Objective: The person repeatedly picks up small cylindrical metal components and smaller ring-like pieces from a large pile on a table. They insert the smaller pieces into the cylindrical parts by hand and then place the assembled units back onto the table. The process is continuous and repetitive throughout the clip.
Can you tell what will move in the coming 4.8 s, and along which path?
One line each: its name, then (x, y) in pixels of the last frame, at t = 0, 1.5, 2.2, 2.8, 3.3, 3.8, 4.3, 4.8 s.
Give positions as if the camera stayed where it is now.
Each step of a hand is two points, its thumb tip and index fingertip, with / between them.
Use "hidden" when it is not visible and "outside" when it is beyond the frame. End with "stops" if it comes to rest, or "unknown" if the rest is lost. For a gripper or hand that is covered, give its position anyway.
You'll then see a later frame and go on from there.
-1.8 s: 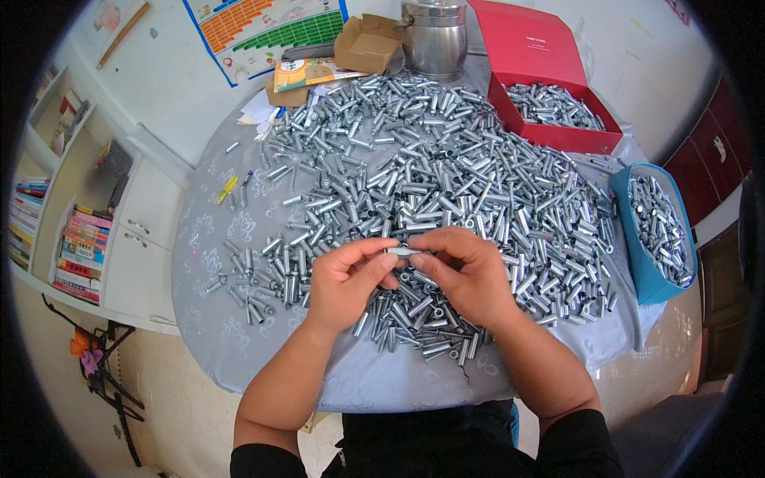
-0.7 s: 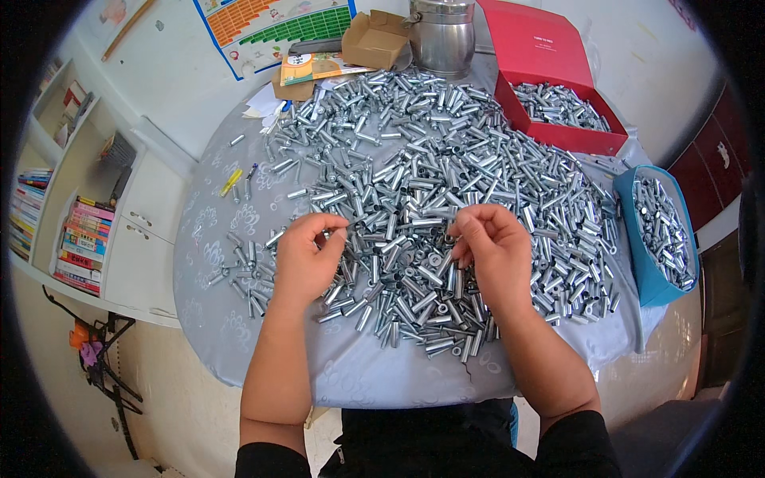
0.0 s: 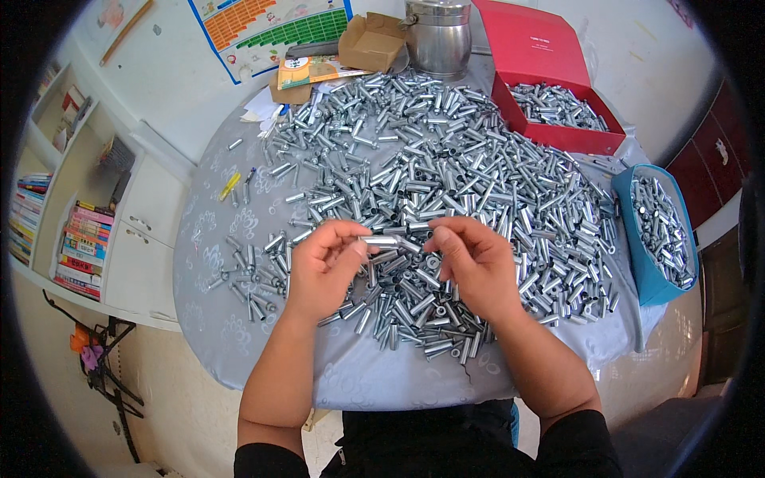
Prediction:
silver metal sleeve bolt: (380, 240) (408, 245) (401, 248) stops
left hand: (361, 245)/(366, 234) (389, 254)/(396, 243) (388, 252)/(396, 241) (384, 248)/(394, 247) (386, 253)/(394, 244) (382, 248)/(390, 243) (384, 247)/(391, 243) (384, 248)/(389, 236)
right hand: (440, 235)/(432, 231) (427, 249)/(424, 237) (427, 248)/(422, 240) (423, 254)/(420, 246) (423, 254)/(419, 240) (421, 257)/(419, 242) (423, 258)/(422, 232) (426, 256)/(425, 242)

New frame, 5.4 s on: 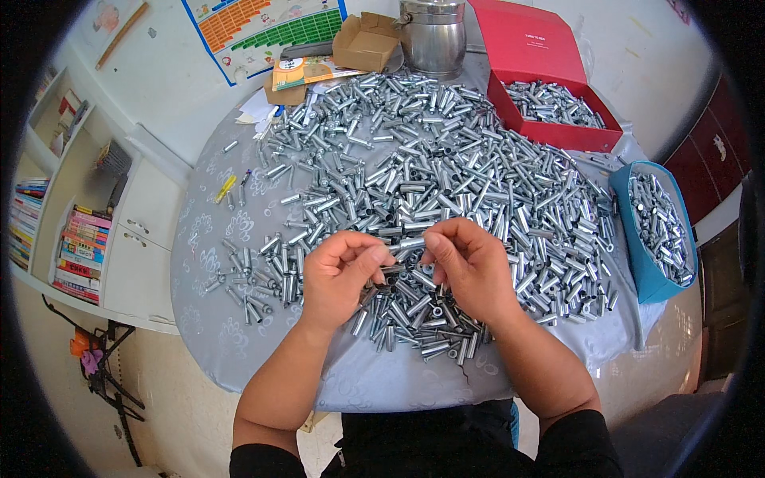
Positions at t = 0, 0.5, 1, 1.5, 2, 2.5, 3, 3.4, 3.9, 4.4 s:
silver metal sleeve bolt: hidden hidden hidden hidden (330, 261) (358, 248) (393, 254) stops
left hand: (379, 251)/(381, 244) (371, 252)/(374, 245) (325, 229)/(328, 226) (317, 263)/(332, 248) (320, 269)/(331, 254) (364, 258)/(365, 241) (386, 266)/(387, 249) (383, 258)/(387, 252) (380, 254)/(385, 250) (377, 254)/(383, 246)
right hand: (429, 244)/(427, 241) (428, 242)/(428, 236) (446, 228)/(443, 230) (482, 209)/(481, 200) (472, 214)/(466, 207) (461, 219)/(454, 216) (415, 256)/(420, 257) (420, 250)/(415, 249) (421, 250)/(417, 243) (416, 257)/(413, 245)

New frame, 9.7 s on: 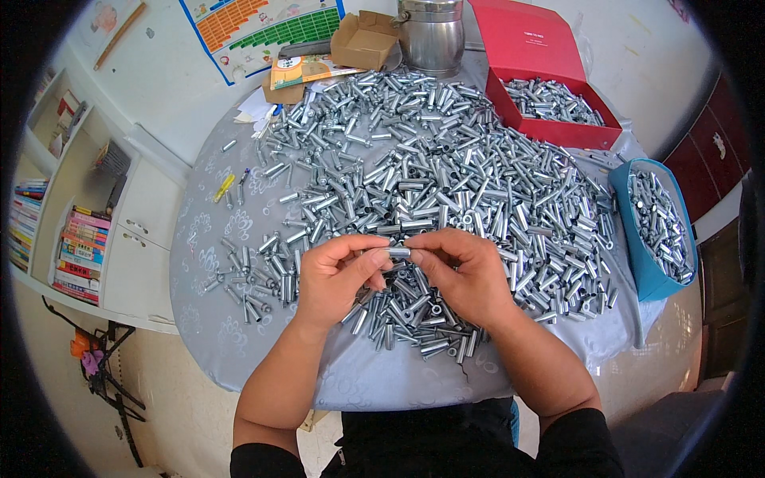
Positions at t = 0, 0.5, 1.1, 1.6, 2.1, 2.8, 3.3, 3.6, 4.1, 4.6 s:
silver metal sleeve bolt: hidden hidden hidden hidden (352, 264) (382, 267) stops
left hand: (379, 254)/(386, 243) (373, 248)/(380, 239) (364, 242)/(368, 234) (347, 291)/(348, 276) (354, 276)/(357, 265) (369, 277)/(371, 259) stops
right hand: (418, 256)/(416, 247) (421, 253)/(421, 240) (431, 238)/(429, 235) (476, 210)/(473, 196) (439, 228)/(433, 225) (406, 260)/(405, 276) (407, 273)/(403, 257) stops

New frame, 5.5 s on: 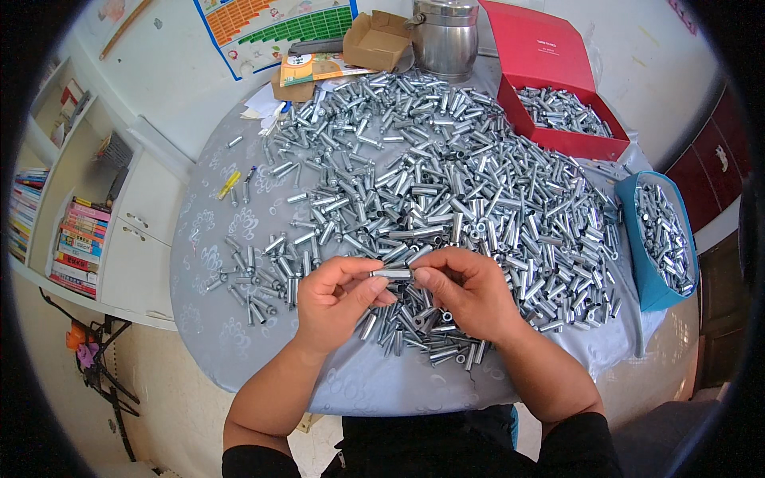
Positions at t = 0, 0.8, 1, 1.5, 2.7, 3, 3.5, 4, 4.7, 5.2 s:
silver metal sleeve bolt: (392, 274) (393, 270) (391, 271) (389, 267) (434, 241) (508, 200) hidden hidden hidden hidden
silver metal sleeve bolt: hidden hidden hidden hidden hidden hidden (341, 292) (348, 259) (394, 279) (389, 272)
left hand: (376, 279)/(378, 266) (375, 277)/(377, 264) (374, 279)/(376, 264) (375, 279)/(375, 261) (319, 243)/(322, 228) (335, 289)/(346, 271) (344, 301)/(343, 280) (344, 270)/(347, 246) (382, 287)/(387, 270) (376, 280)/(382, 264)
right hand: (417, 280)/(416, 265) (419, 279)/(416, 262) (419, 283)/(416, 262) (423, 282)/(424, 251) (451, 245)/(446, 236) (501, 219)/(508, 191) (469, 236)/(475, 203) (455, 242)/(451, 223) (419, 278)/(418, 282) (416, 282)/(416, 265)

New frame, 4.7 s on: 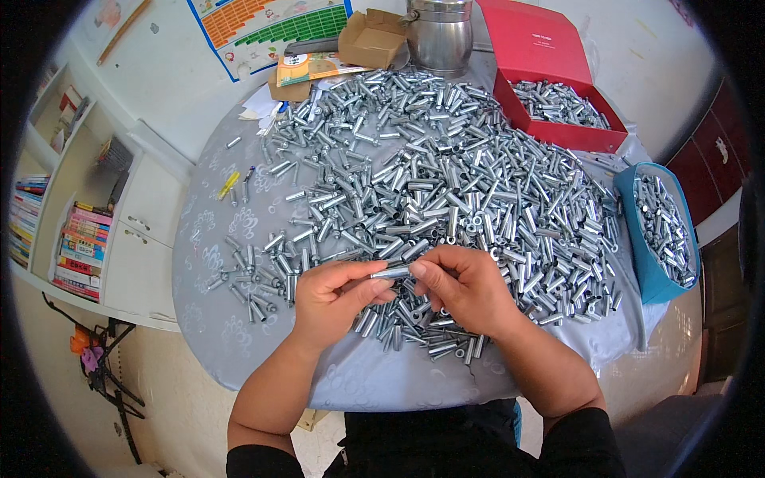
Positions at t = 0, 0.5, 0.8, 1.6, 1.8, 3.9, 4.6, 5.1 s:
right hand: (416, 272)/(415, 277) (413, 276)/(412, 260) (411, 278)/(411, 259) (409, 281)/(411, 261) (410, 281)/(411, 260) (414, 278)/(411, 257) (418, 273)/(417, 253) (412, 282)/(409, 265)

